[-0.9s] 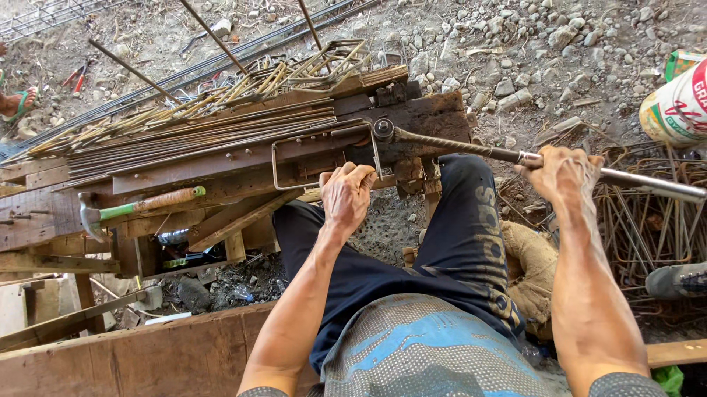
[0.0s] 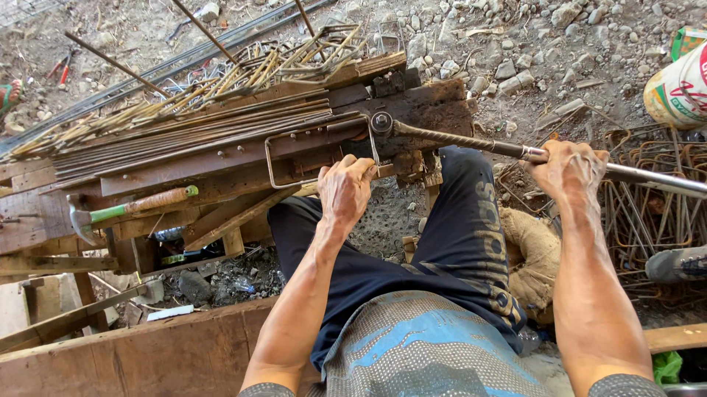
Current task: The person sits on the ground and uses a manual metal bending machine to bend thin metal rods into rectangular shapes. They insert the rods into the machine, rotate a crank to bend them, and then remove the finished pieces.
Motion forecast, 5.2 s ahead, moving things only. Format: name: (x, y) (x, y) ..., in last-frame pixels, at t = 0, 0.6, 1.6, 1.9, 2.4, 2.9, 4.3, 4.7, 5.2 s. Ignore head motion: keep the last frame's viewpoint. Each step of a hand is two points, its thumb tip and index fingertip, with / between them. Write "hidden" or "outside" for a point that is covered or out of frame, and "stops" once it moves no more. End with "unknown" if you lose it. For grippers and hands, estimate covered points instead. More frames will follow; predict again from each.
long metal bending lever: (532, 154) (531, 150) (532, 136) (534, 133) (535, 134) (533, 128) (472, 33) (471, 30) (495, 53)
rectangular bent metal rod: (320, 152) (320, 150) (311, 132) (250, 83) (329, 161) (343, 150) (348, 164) (350, 166) (346, 161)
left hand: (374, 169)/(373, 167) (374, 170)/(372, 163) (289, 146)/(303, 126) (289, 143)/(297, 130) (345, 215)/(352, 189) (364, 211)/(358, 171) (389, 195)/(315, 173) (387, 199)/(315, 170) (383, 190)/(312, 163)
right hand: (526, 162)/(544, 166) (528, 154)/(543, 162) (542, 140)/(542, 140) (543, 132)/(546, 142) (540, 130)/(547, 145) (541, 128)/(541, 135) (468, 41)/(482, 36) (468, 37)/(486, 36) (491, 49)/(519, 60)

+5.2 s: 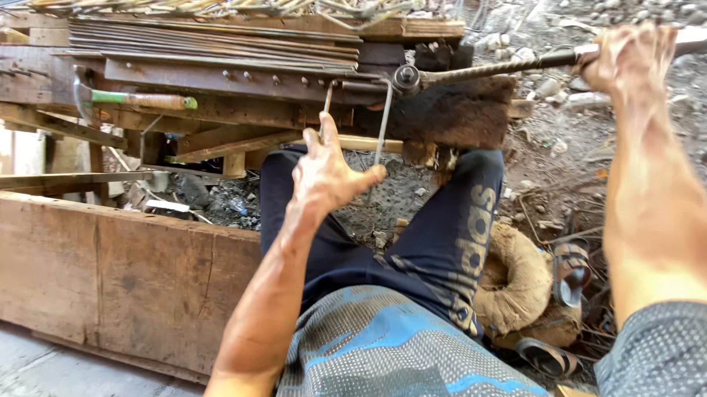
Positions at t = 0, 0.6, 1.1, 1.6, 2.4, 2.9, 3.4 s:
long metal bending lever: (583, 54) (511, 228) (557, 187) (579, 147) (557, 181) (547, 206) (573, 171)
rectangular bent metal rod: (356, 124) (355, 132) (355, 128) (357, 127) (356, 133) (356, 138) (346, 118)
left hand: (383, 169)/(321, 112) (384, 165)/(320, 109) (389, 147)/(326, 110) (406, 159)/(323, 100) (390, 165)/(324, 108) (362, 162)/(321, 126) (323, 141)/(323, 145)
right hand: (580, 47)/(607, 72) (488, 233)/(521, 264) (552, 185)/(573, 213) (592, 150)/(598, 174) (560, 187)/(575, 206) (539, 205)/(559, 217) (559, 176)/(579, 190)

